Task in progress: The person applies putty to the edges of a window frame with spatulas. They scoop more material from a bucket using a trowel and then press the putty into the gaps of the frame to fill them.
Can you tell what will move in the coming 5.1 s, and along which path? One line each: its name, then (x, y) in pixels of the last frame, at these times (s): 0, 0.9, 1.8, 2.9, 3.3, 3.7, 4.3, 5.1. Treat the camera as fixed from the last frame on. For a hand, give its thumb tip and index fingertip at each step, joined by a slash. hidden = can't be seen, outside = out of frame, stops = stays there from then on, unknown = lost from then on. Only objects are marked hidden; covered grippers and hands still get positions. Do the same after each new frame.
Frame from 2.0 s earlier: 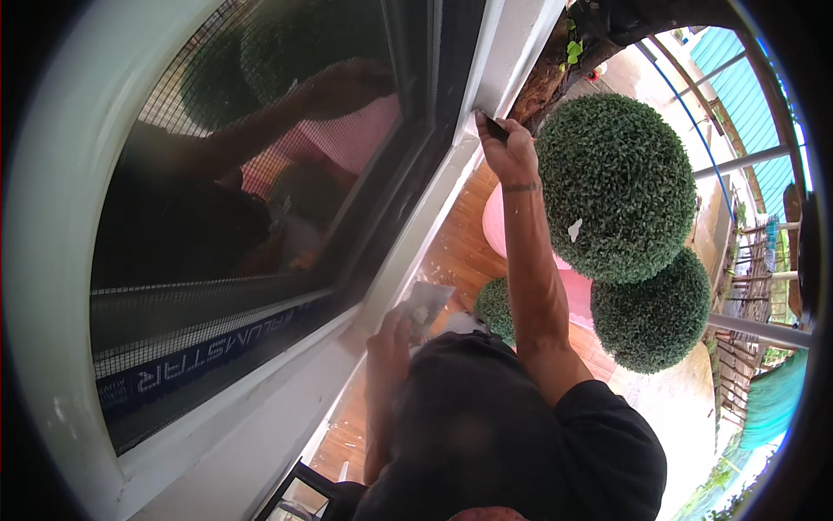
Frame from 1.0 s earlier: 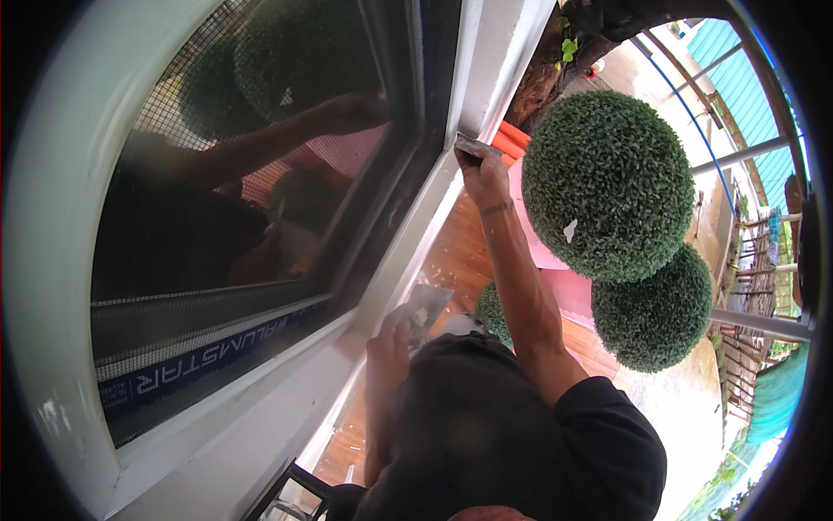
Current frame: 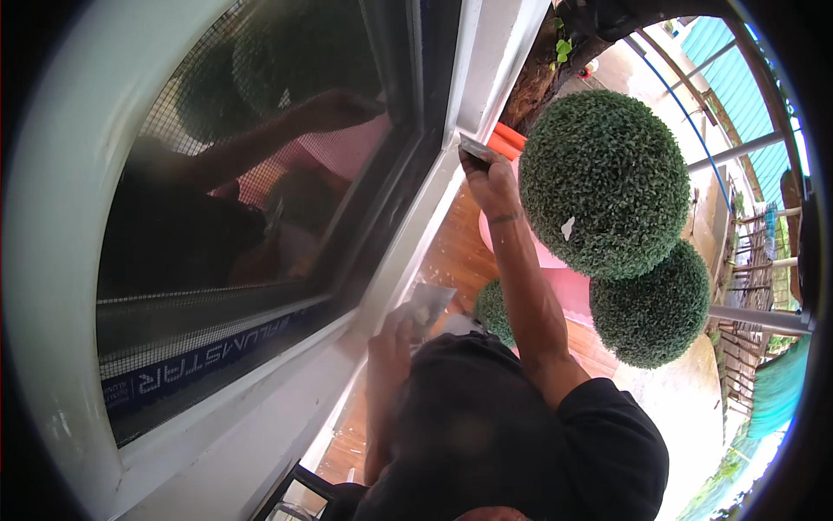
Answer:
flat metal spatula: (475, 150) (470, 148) (512, 184) (477, 137) (492, 139) (496, 193) (499, 378) (449, 416)
flat metal spatula: (428, 309) (426, 305) (420, 311) (427, 311) (425, 310) (428, 313) (442, 359) (390, 481)
left hand: (405, 322)/(402, 306) (406, 318)/(402, 302) (401, 322)/(398, 307) (409, 325)/(405, 310) (405, 324)/(402, 308) (405, 324)/(402, 307) (420, 364)/(426, 337) (387, 498)/(372, 487)
right hand: (483, 150)/(476, 140) (475, 143)/(468, 137) (515, 183)/(505, 170) (482, 130)/(476, 124) (499, 141)/(487, 126) (498, 214)/(489, 201) (530, 394)/(505, 374) (469, 418)/(459, 409)

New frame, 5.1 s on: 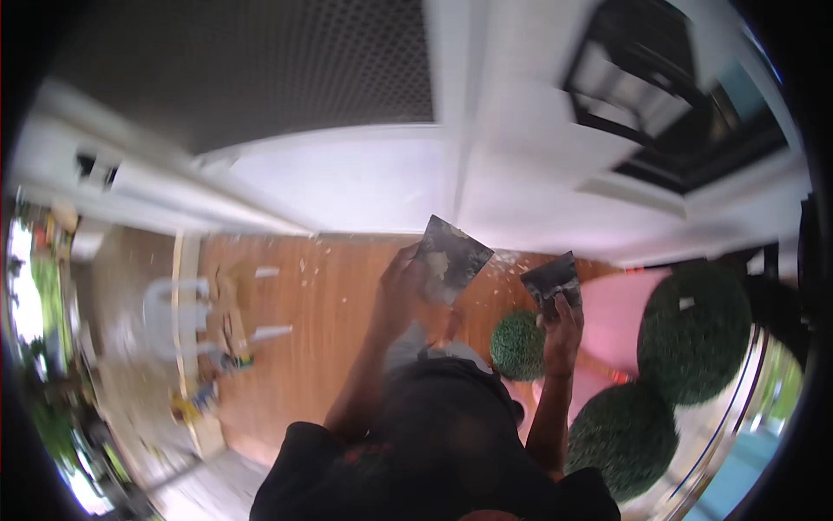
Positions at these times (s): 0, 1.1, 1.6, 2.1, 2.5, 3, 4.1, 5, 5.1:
flat metal spatula: (552, 284) (190, 410) (151, 439) (130, 434) (124, 408) (121, 389) (132, 396) (172, 406) (175, 405)
flat metal spatula: (449, 259) (220, 435) (171, 448) (152, 425) (140, 418) (136, 412) (143, 426) (179, 409) (179, 407)
left hand: (417, 266)/(419, 245) (230, 448)/(217, 438) (174, 459)/(172, 451) (158, 440)/(154, 432) (143, 427)/(140, 419) (138, 423)/(138, 418) (143, 433)/(145, 430) (179, 413)/(181, 410) (179, 412)/(181, 410)
right hand: (564, 301)/(561, 289) (189, 406)/(188, 406) (150, 437)/(150, 438) (128, 433)/(128, 431) (118, 402)/(119, 399) (120, 388)/(120, 385) (131, 396)/(132, 394) (172, 403)/(172, 406) (174, 401)/(174, 404)

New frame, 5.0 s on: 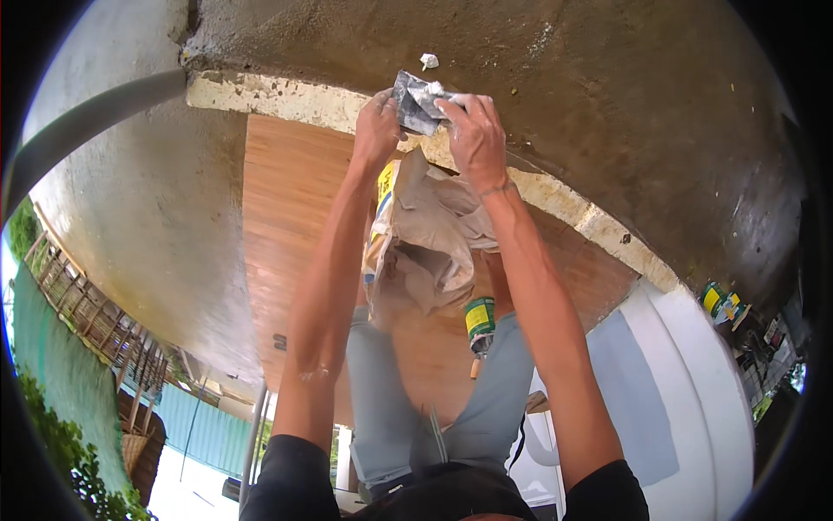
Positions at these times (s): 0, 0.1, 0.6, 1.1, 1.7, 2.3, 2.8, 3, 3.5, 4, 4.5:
flat metal spatula: (440, 99) (433, 81) (442, 96) (445, 75) (481, 91) (451, 94) (462, 76) (460, 76) (542, 114) (435, 430) (514, 438)
flat metal spatula: (414, 106) (419, 100) (410, 99) (432, 111) (424, 94) (416, 97) (360, 179) (344, 215) (331, 222) (582, 333) (458, 409)
left hand: (395, 98)/(402, 93) (396, 91)/(403, 88) (382, 96)/(388, 91) (403, 105)/(408, 96) (397, 91)/(405, 76) (391, 92)/(395, 84) (332, 181)/(340, 171) (320, 216)/(327, 207) (302, 230)/(310, 215) (572, 332)/(569, 315) (451, 412)/(451, 407)
right hand: (456, 121)/(441, 102) (454, 97)/(440, 80) (457, 109)/(444, 89) (472, 95)/(456, 73) (501, 83)/(500, 86) (471, 117)/(457, 97) (467, 71)/(475, 67) (464, 73)/(472, 70) (545, 125)/(554, 124) (445, 464)/(465, 436) (508, 446)/(509, 434)

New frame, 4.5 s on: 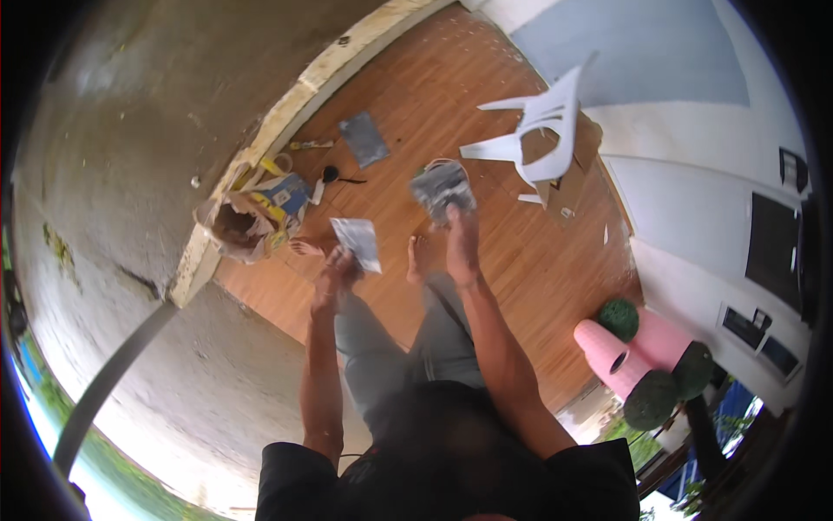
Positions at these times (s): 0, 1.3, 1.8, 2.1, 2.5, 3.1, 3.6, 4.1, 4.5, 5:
flat metal spatula: (442, 191) (410, 161) hidden hidden hidden hidden hidden hidden hidden (390, 142)
flat metal spatula: (357, 244) (397, 165) (393, 166) (395, 165) (392, 166) (398, 168) (394, 167) (394, 169) (393, 167) (406, 154)
wooden-handled trowel: hidden (457, 185) (459, 189) (458, 186) (458, 189) (451, 190) (453, 192) (449, 193) (452, 193) (494, 224)
left hand: (345, 251)/(352, 249) (406, 168)/(405, 170) (403, 166)/(406, 168) (406, 165)/(409, 165) (406, 167)/(407, 167) (408, 166)/(415, 170) (403, 168)/(410, 171) (408, 169)/(412, 173) (406, 165)/(407, 166) (391, 158)/(388, 155)
right hand: (448, 203)/(440, 196) (445, 202)/(445, 206) (455, 206)/(459, 201) (448, 207)/(450, 208) (450, 204)/(453, 207) (442, 204)/(448, 202) (455, 192)/(451, 200) (442, 216)/(442, 203) (459, 194)/(454, 202) (514, 262)/(500, 264)

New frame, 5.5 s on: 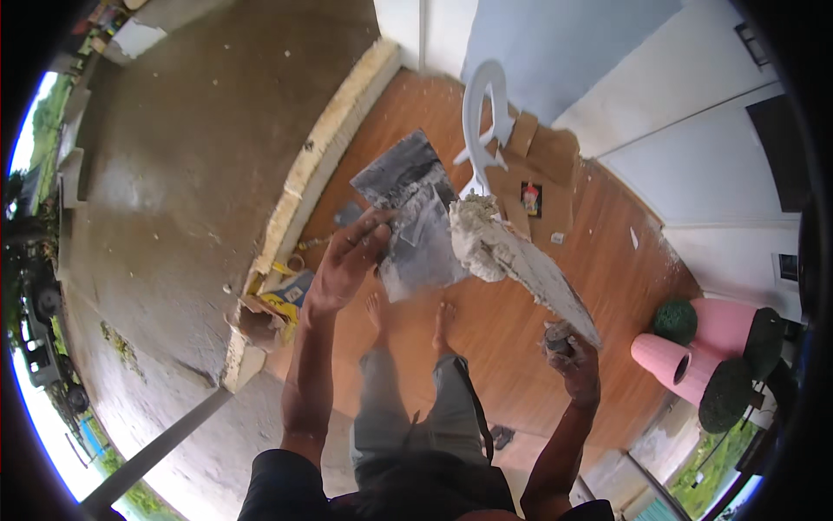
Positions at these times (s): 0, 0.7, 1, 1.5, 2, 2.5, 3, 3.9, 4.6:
flat metal spatula: (401, 176) outside outside outside (261, 68) (271, 250) (381, 237) (629, 431) (632, 486)
flat metal spatula: (424, 250) (417, 436) (417, 403) (396, 338) (312, 233) (313, 327) (402, 344) (587, 370) (648, 436)
wooden-handled trowel: (536, 276) (582, 259) (580, 257) (580, 248) (563, 246) (454, 263) (444, 256) stops
left hand: (384, 229)/(399, 220) (269, 384)/(366, 167) (219, 279)/(364, 153) (246, 193)/(391, 114) (215, 189)/(250, 155) (267, 305)/(280, 295) (348, 316)/(368, 298) (555, 372)/(562, 340) (651, 443)/(658, 412)
right hand: (546, 359)/(547, 330) (615, 375)/(621, 333) (611, 371)/(617, 327) (595, 365)/(608, 326) (581, 362)/(564, 333) (453, 271)/(451, 276) (453, 229)/(433, 245) (614, 453)/(633, 428) (646, 483)/(648, 474)

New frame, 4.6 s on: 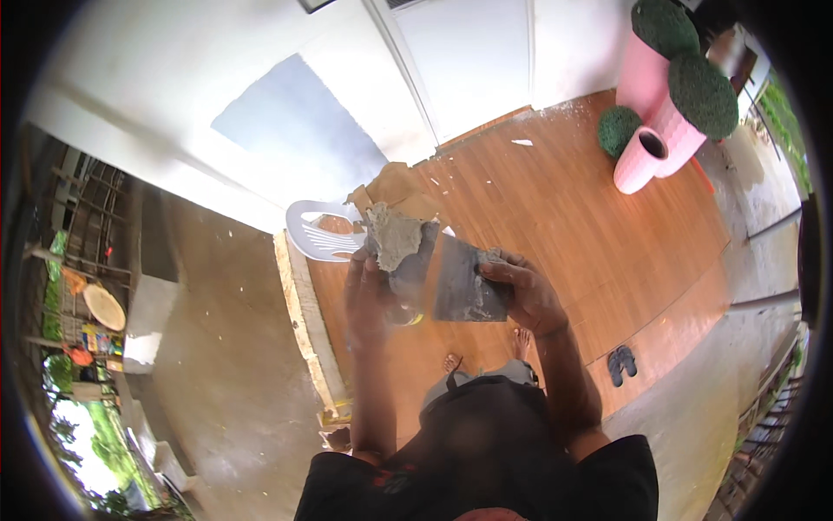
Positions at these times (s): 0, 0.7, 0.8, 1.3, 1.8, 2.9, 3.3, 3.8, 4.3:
flat metal spatula: (470, 281) (544, 259) (543, 253) (590, 226) (591, 261) (660, 211) (634, 129) (619, 96) (619, 105)
flat metal spatula: (401, 254) (483, 228) (492, 223) (539, 263) (534, 273) (581, 225) (595, 146) (585, 99) (591, 59)
left hand: (373, 258)/(381, 241) (451, 237)/(449, 221) (468, 237)/(463, 218) (511, 284)/(507, 262) (494, 273)/(501, 261) (552, 214)/(562, 213) (567, 131)/(576, 137) (559, 82)/(566, 88) (572, 47)/(576, 51)
right hand: (489, 264)/(478, 260) (568, 254)/(558, 249) (568, 248)/(558, 243) (606, 222)/(594, 219) (597, 275)/(585, 255) (682, 223)/(668, 211) (655, 148)/(649, 135) (623, 114)/(616, 82) (631, 117)/(627, 110)

